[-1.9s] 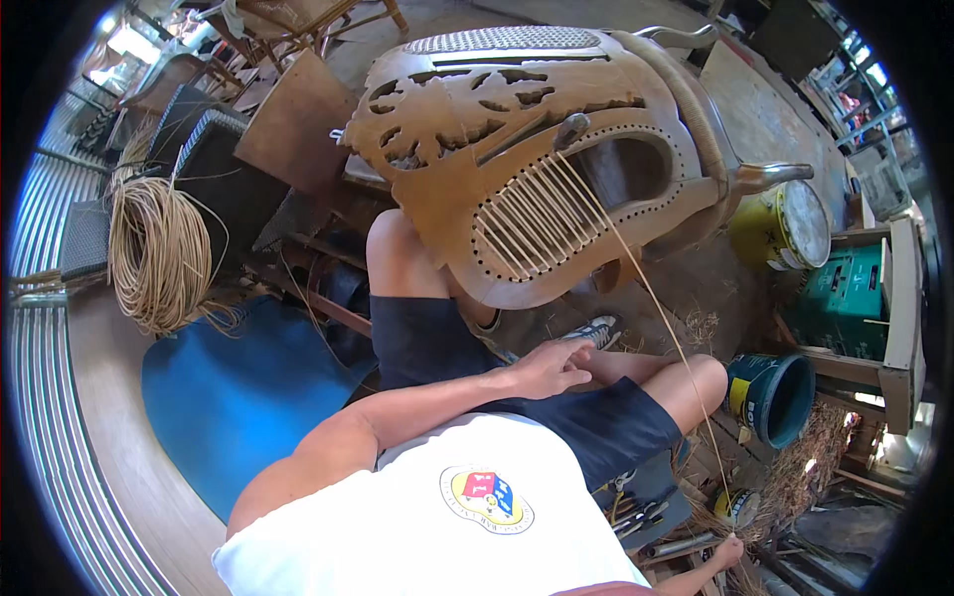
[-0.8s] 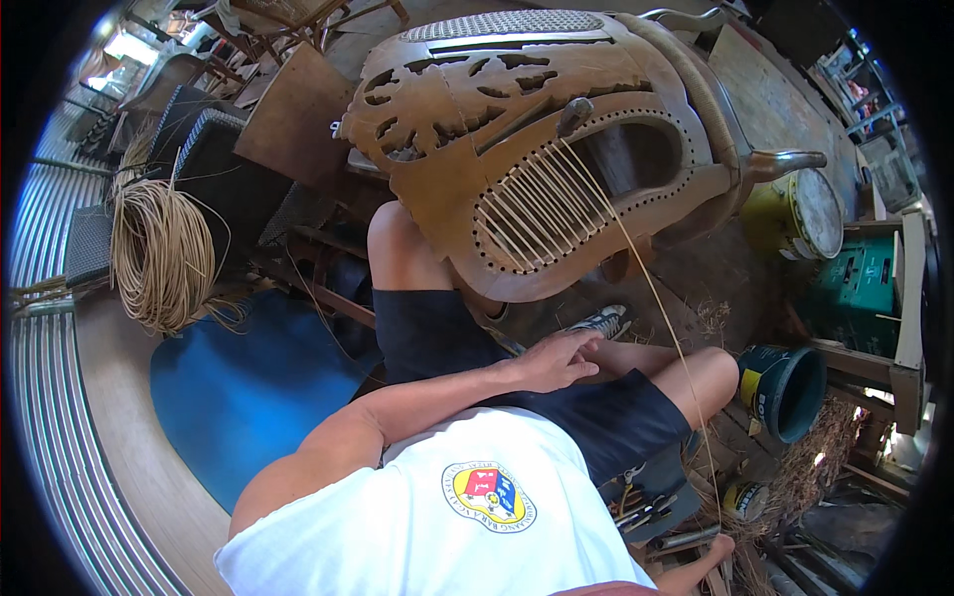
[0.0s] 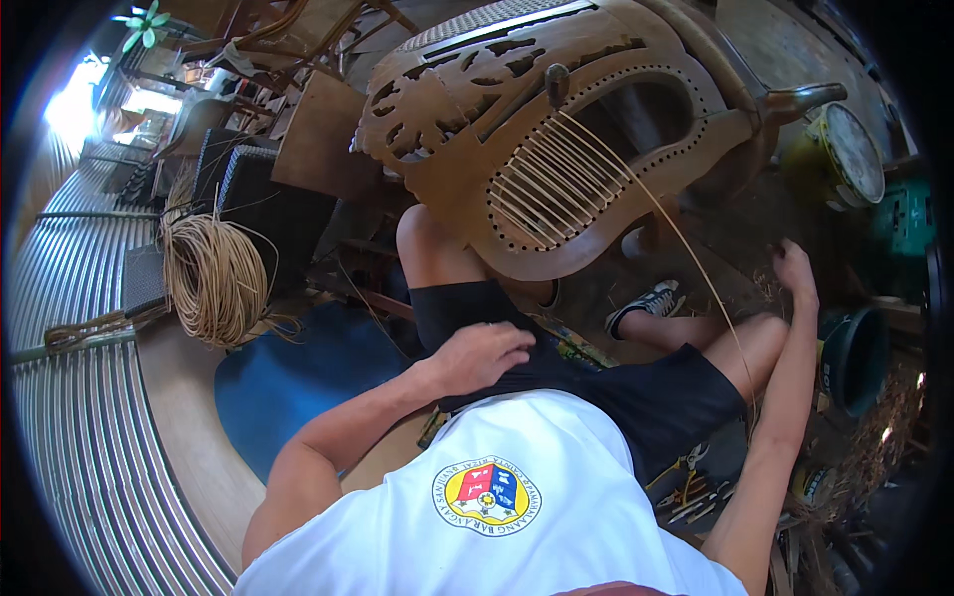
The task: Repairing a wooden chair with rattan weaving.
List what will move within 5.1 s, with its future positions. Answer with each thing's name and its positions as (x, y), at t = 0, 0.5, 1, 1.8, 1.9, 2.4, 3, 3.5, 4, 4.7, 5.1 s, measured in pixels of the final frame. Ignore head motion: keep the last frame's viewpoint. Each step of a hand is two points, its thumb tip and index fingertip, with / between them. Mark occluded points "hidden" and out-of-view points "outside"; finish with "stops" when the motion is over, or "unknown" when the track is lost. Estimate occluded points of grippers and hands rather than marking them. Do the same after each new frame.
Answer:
left hand: (525, 364)/(529, 351) (490, 252)/(475, 193) (510, 271)/(510, 212) (534, 322)/(532, 257) (538, 324)/(531, 257) (549, 322)/(529, 252) (489, 244)/(478, 193) stops
right hand: (773, 247)/(777, 244) (768, 280)/(770, 282) (765, 274)/(769, 273) (765, 281)/(769, 277) stops

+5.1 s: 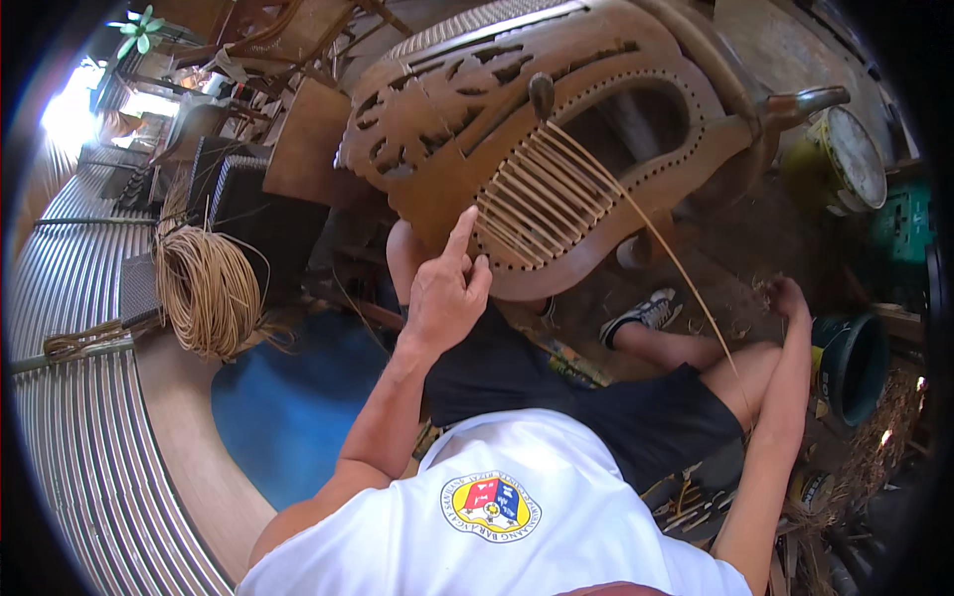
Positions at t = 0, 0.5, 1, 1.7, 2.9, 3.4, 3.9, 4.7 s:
left hand: (478, 264)/(468, 210) (487, 270)/(473, 214) (500, 277)/(482, 225) (500, 276)/(484, 225) (448, 282)/(458, 261) (451, 280)/(465, 256) stops
right hand: (765, 285)/(767, 291) (762, 306)/(764, 298) (771, 302)/(771, 293) (768, 294)/(766, 282) (762, 284)/(761, 286) (769, 292)/(768, 287) (767, 290)/(767, 283) (763, 286)/(764, 282)

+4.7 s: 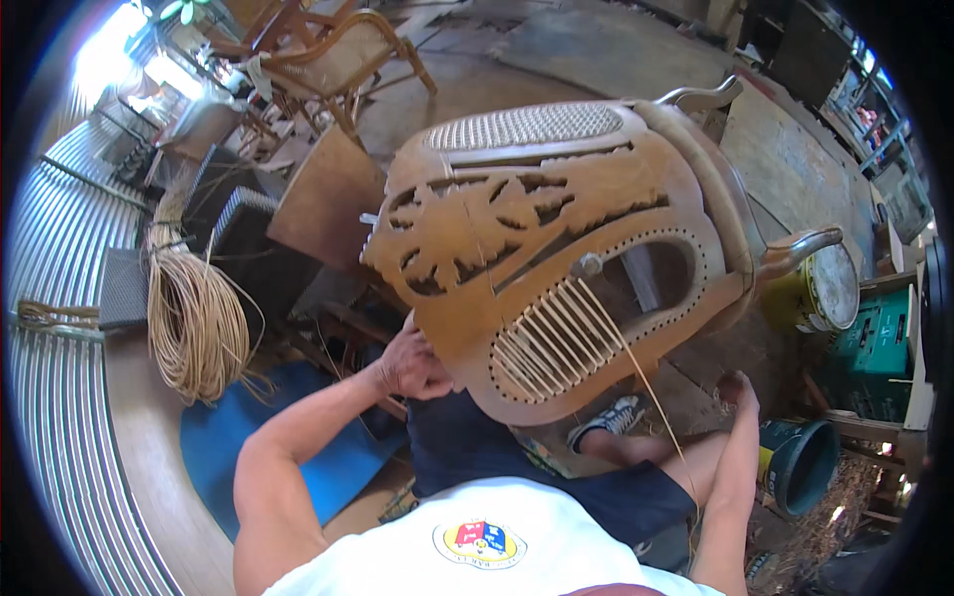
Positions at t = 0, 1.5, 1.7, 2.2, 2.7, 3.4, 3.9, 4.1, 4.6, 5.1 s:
left hand: (446, 379)/(463, 357) (445, 379)/(463, 361) (447, 379)/(464, 361) (444, 379)/(467, 351) (442, 376)/(464, 352) (442, 374)/(464, 350) (440, 373)/(463, 350) (441, 371)/(463, 346) (508, 428)/(506, 398) (405, 332)/(437, 331)
right hand: (723, 394)/(725, 390) (718, 397)/(719, 391) (720, 398)/(721, 392) (718, 384)/(719, 390) (718, 392)/(720, 386) (713, 386)/(718, 383) (714, 379)/(717, 384) (715, 375)/(721, 370) (670, 343)/(689, 301) (574, 284)/(590, 225)

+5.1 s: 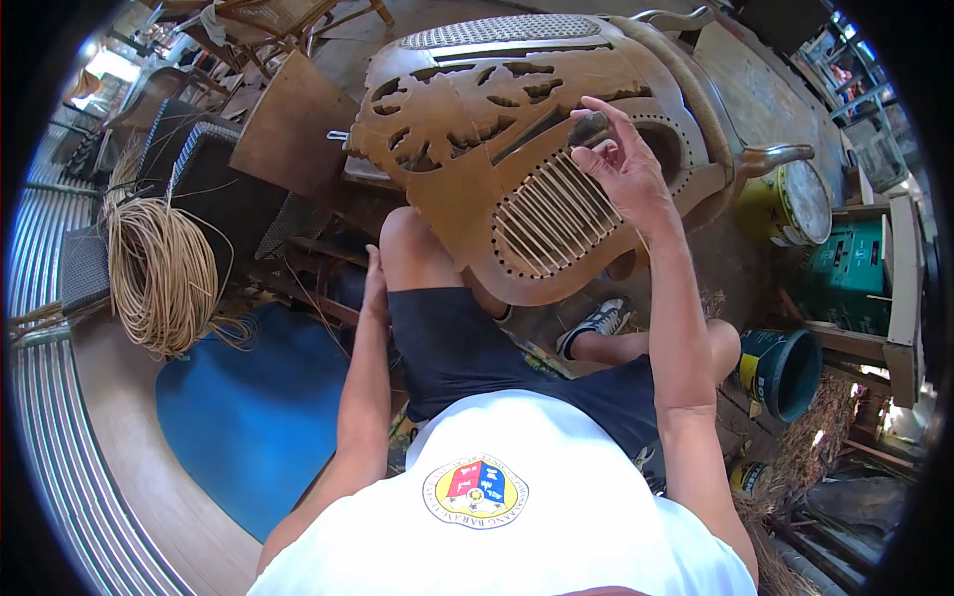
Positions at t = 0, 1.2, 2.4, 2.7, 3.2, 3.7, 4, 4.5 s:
wooden-handled awl: (586, 131) (687, 484) hidden hidden hidden hidden hidden hidden
left hand: (385, 240)/(418, 237) (366, 220)/(365, 215) (540, 346)/(527, 288) (544, 326)/(529, 270) (545, 333)/(525, 272) (538, 341)/(511, 279) (531, 335)/(500, 272) (539, 347)/(538, 316)
right hand: (574, 152)/(585, 100) (680, 474)/(673, 477) (652, 383)/(653, 377) (535, 335)/(536, 327) (539, 327)/(542, 326) (536, 326)/(539, 324) (535, 326)/(538, 324) (567, 306)/(568, 293)

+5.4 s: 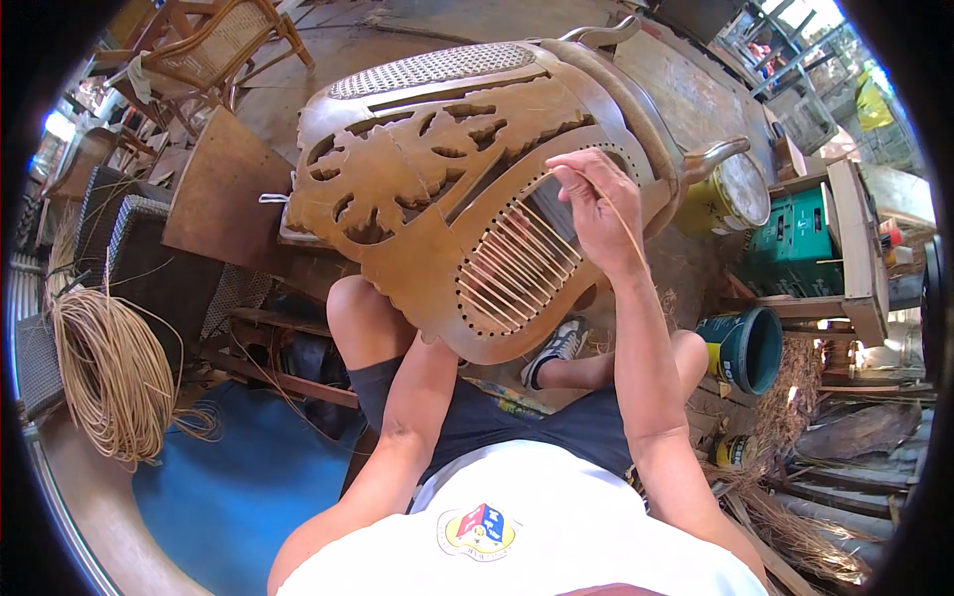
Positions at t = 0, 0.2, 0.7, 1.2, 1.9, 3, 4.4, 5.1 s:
long rattan strand: (630, 235) (629, 223) (668, 236) (655, 283) (609, 315) stops
yellow and black cutting pliers: hidden hidden hidden hidden (628, 495) hidden (593, 244) (574, 264)
left hand: (480, 238)/(501, 221) (477, 231)/(503, 214) (474, 228)/(510, 208) (489, 227)/(531, 211) (504, 246)/(544, 240) (442, 246)/(479, 226) (440, 269)/(472, 249) (456, 262)/(488, 245)
right hand: (552, 170)/(550, 162) (556, 162)/(558, 159) (611, 177)/(597, 179) (750, 365)/(743, 363) (715, 445)/(704, 455) (602, 492)/(624, 484) (636, 241)/(579, 233) (608, 260)/(555, 268)

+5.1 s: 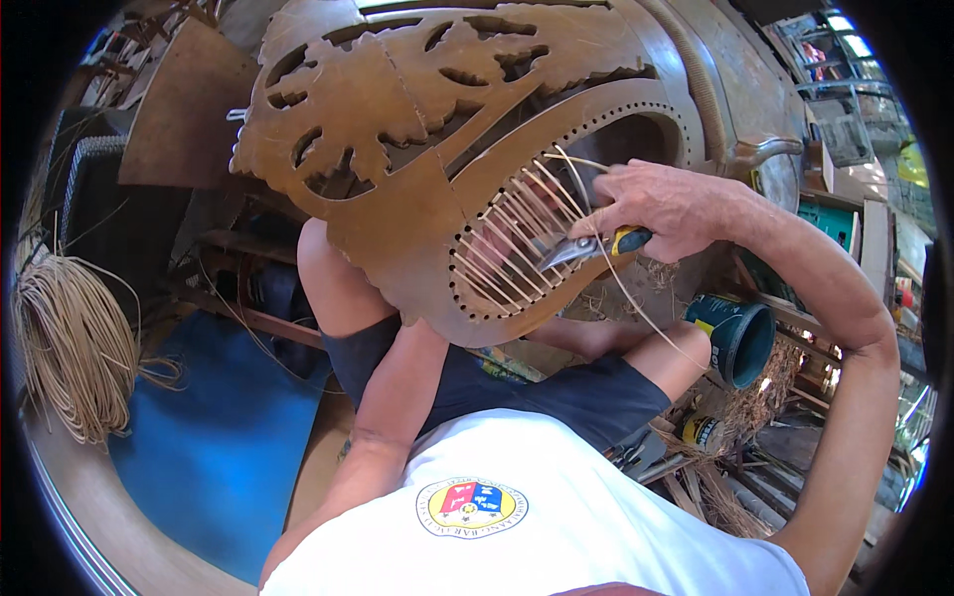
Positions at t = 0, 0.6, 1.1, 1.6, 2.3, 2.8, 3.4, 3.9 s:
yellow and black cutting pliers: (601, 244) (601, 249) (553, 282) (651, 246) (710, 333) (688, 341) (677, 362) hidden
bunch of short rattan strands: (519, 238) (519, 238) (519, 238) (519, 228) (480, 236) (460, 240) (456, 219) (499, 230)
left hand: (453, 205)/(494, 188) (453, 206)/(497, 189) (456, 201)/(503, 185) (472, 208)/(521, 199) (435, 219)/(443, 238) (473, 196)/(491, 227) (457, 171)/(475, 196) (442, 170)/(467, 179)
right hand: (638, 244)/(574, 239) (662, 250)/(593, 227) (611, 288)/(530, 264) (667, 281)/(640, 230) (696, 357)/(704, 309) (678, 363)/(681, 322) (657, 365)/(658, 338) (592, 448)/(607, 461)

